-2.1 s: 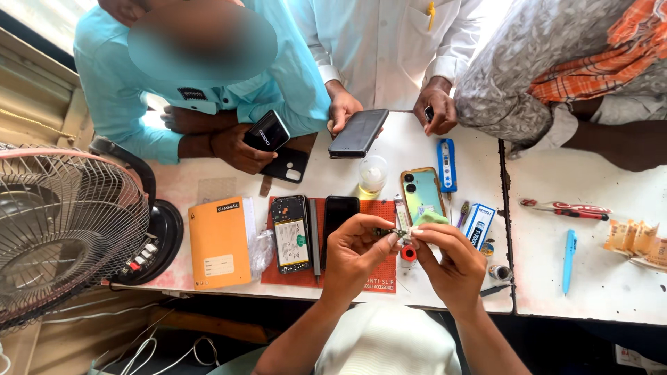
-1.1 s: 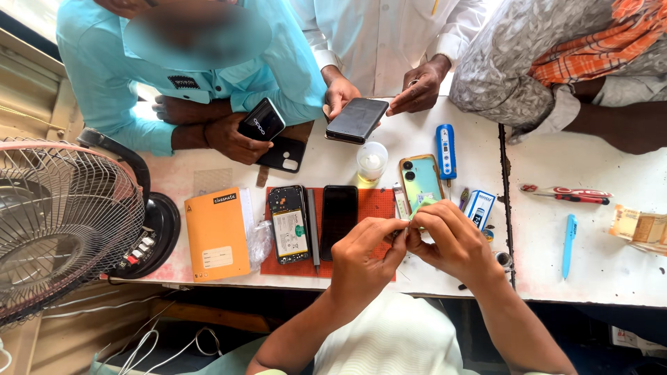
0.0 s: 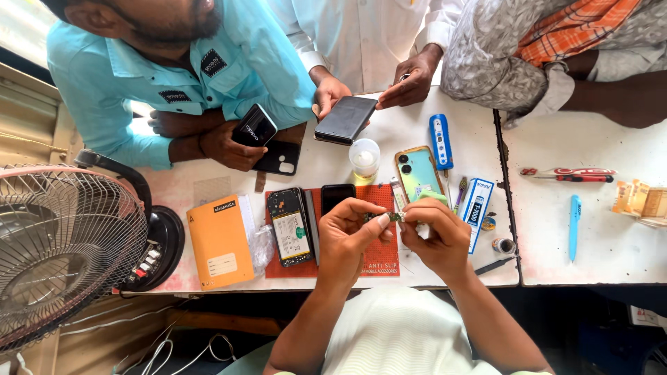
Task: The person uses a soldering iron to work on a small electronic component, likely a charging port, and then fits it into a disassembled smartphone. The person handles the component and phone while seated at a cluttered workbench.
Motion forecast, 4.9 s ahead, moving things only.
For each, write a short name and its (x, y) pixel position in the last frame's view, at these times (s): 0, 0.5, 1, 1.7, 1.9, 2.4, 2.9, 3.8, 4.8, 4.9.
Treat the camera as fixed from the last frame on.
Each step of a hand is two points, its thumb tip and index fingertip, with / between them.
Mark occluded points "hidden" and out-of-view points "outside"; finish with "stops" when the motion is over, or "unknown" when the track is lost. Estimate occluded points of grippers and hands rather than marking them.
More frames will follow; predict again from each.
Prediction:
small green charging port circuit board: (388, 217) (399, 221) (397, 216) (402, 223) stops
left hand: (383, 218)/(382, 211) (387, 225)/(387, 219) (388, 223)/(384, 218) (395, 232)/(392, 227) (393, 233)/(391, 228) (401, 232)/(395, 225) (405, 233)/(400, 228) stops

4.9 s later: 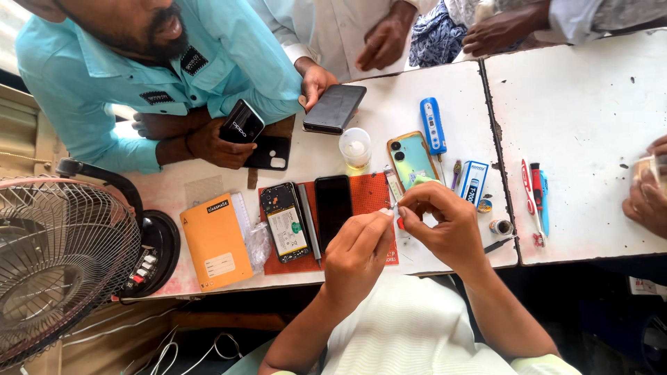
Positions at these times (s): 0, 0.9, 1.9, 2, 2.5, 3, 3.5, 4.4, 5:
small green charging port circuit board: (394, 210) (403, 222) (366, 202) (370, 204) (377, 210) (391, 235) (387, 237) (345, 252) (339, 252)
left hand: (392, 222)/(388, 214) (390, 225)/(392, 212) (348, 204)/(351, 195) (354, 207)/(356, 196) (368, 221)/(366, 210) (376, 240)/(379, 231) (370, 253)/(379, 247) (337, 265)/(340, 261) (328, 268)/(328, 261)
right hand: (402, 213)/(404, 203) (418, 225)/(416, 219) (392, 217)/(385, 210) (397, 214)/(390, 203) (391, 211)/(389, 202) (402, 236)/(400, 232) (402, 224)/(400, 223) (392, 216)/(389, 213) (356, 248)/(348, 240)

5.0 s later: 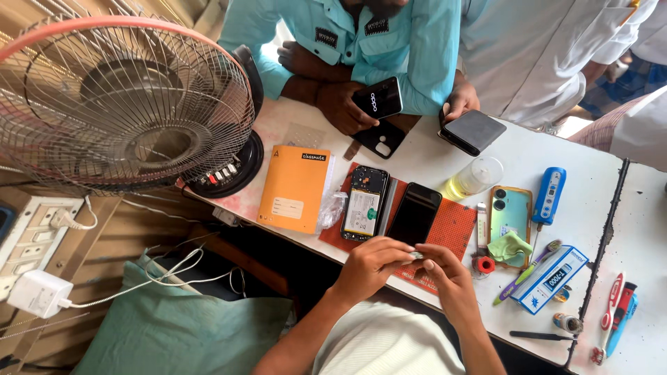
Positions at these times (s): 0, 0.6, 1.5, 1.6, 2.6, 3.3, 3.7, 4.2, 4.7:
small green charging port circuit board: (416, 255) (473, 262) (468, 257) (469, 255) (448, 204) (483, 198) (453, 203) (563, 206) (528, 231)
Oppo phone with red patterned back: (377, 100) (392, 100) (379, 168) (386, 184) (409, 191) (427, 191) (393, 183) (347, 162) (350, 158)
left hand: (405, 264)/(410, 258) (398, 122)/(391, 69) (336, 144)/(367, 99) (341, 152)/(380, 116) (369, 163)/(411, 153) (371, 172)/(396, 168) (356, 182)/(364, 178) (317, 168)/(321, 163) (320, 167)/(324, 161)
right hand: (429, 261)/(422, 250) (487, 270)/(488, 261) (483, 267)/(482, 256) (486, 265)/(482, 256) (439, 229)/(463, 210) (477, 223)/(499, 202) (453, 235)/(462, 219) (563, 229)/(570, 217) (536, 248)/(541, 239)

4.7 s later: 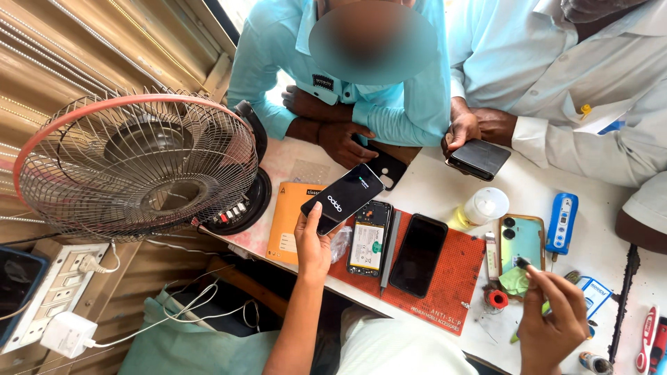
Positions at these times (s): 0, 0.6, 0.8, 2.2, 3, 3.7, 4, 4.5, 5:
small green charging port circuit board: (522, 264) (500, 268) (494, 271) (478, 297) (480, 306) (424, 292) (431, 288) (433, 284) (442, 279)
Oppo phone with red patterned back: (343, 198) (352, 184) (355, 176) (371, 164) stops
opened Vivo phone with exposed battery: (369, 239) (369, 239) (369, 239) (369, 239) (381, 288) (415, 268) (415, 251) (429, 241) (472, 237)
left hand: (316, 206)/(320, 200) (321, 190)/(323, 186) (323, 180)/(326, 178) (381, 262)/(349, 232) (368, 246)/(361, 235) (414, 264)/(408, 215) (417, 265)/(412, 217) (424, 267)/(417, 217) (426, 277)/(418, 215)
right hand: (533, 281)/(536, 272) (509, 283)/(517, 280) (505, 286)/(514, 282) (491, 311)/(499, 303) (490, 317)/(495, 308) (443, 300)/(442, 291) (447, 298)/(449, 289) (445, 295)/(447, 285) (450, 293)/(452, 280)

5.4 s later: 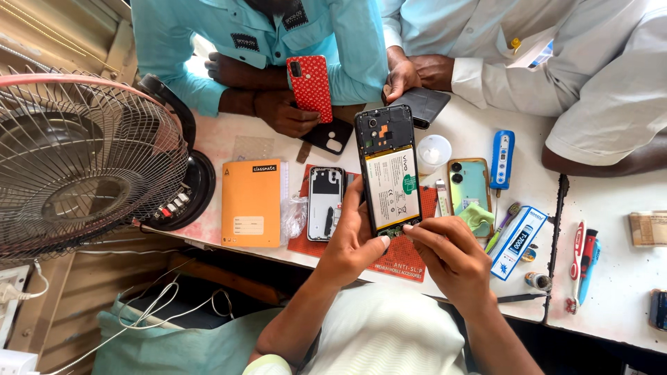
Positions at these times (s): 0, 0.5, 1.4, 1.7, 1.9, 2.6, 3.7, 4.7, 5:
small green charging port circuit board: (396, 230) (398, 230) (403, 235) (402, 234) (401, 234) (394, 243) (368, 299) outside outside
opened Vivo phone with exposed battery: (389, 170) (391, 171) (399, 177) (398, 176) (397, 176) (395, 181) (376, 236) (465, 334) (454, 324)
left hand: (382, 242)/(371, 172) (387, 240)/(375, 172) (394, 241)/(382, 177) (394, 240)/(381, 176) (393, 240)/(380, 176) (388, 251)/(377, 184) (363, 306)/(354, 240) outside/(445, 345) outside/(433, 333)
right hand: (412, 241)/(410, 228) (413, 242)/(413, 229) (413, 234)/(427, 203) (411, 235)/(427, 203) (408, 233)/(426, 201) (396, 241)/(424, 205) (369, 300)/(402, 265) outside/(499, 360) outside/(483, 348)

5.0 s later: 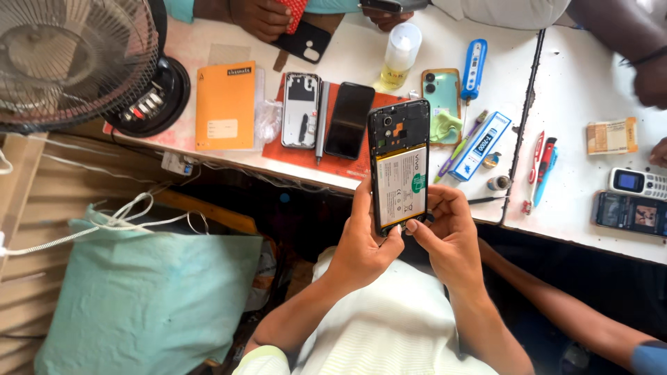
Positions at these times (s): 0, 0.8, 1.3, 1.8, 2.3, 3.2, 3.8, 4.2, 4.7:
small green charging port circuit board: (402, 226) (353, 183) (354, 171) (352, 163) (354, 160) (336, 171) (262, 130) (306, 125) hidden
opened Vivo phone with exposed battery: (399, 167) (364, 130) (359, 109) (360, 104) (359, 102) (336, 128) (247, 84) (295, 78) (361, 69)
small black speaker module: (303, 128) (303, 128) (303, 128) (303, 128) (303, 128) (303, 128) (322, 132) (337, 134) (368, 126)
left hand: (396, 231)/(377, 168) (354, 181)/(342, 125) (339, 168)/(339, 105) (341, 161)/(339, 103) (339, 159)/(338, 103) (320, 163)/(320, 127) (245, 118)/(239, 91) (290, 105)/(287, 83) (353, 105)/(349, 74)
right hand: (408, 223)/(424, 188) (362, 184)/(385, 156) (369, 172)/(387, 144) (362, 163)/(383, 134) (370, 162)/(384, 132) (359, 159)/(358, 145) (307, 124)/(301, 116) (341, 133)/(343, 119) (383, 124)/(382, 102)

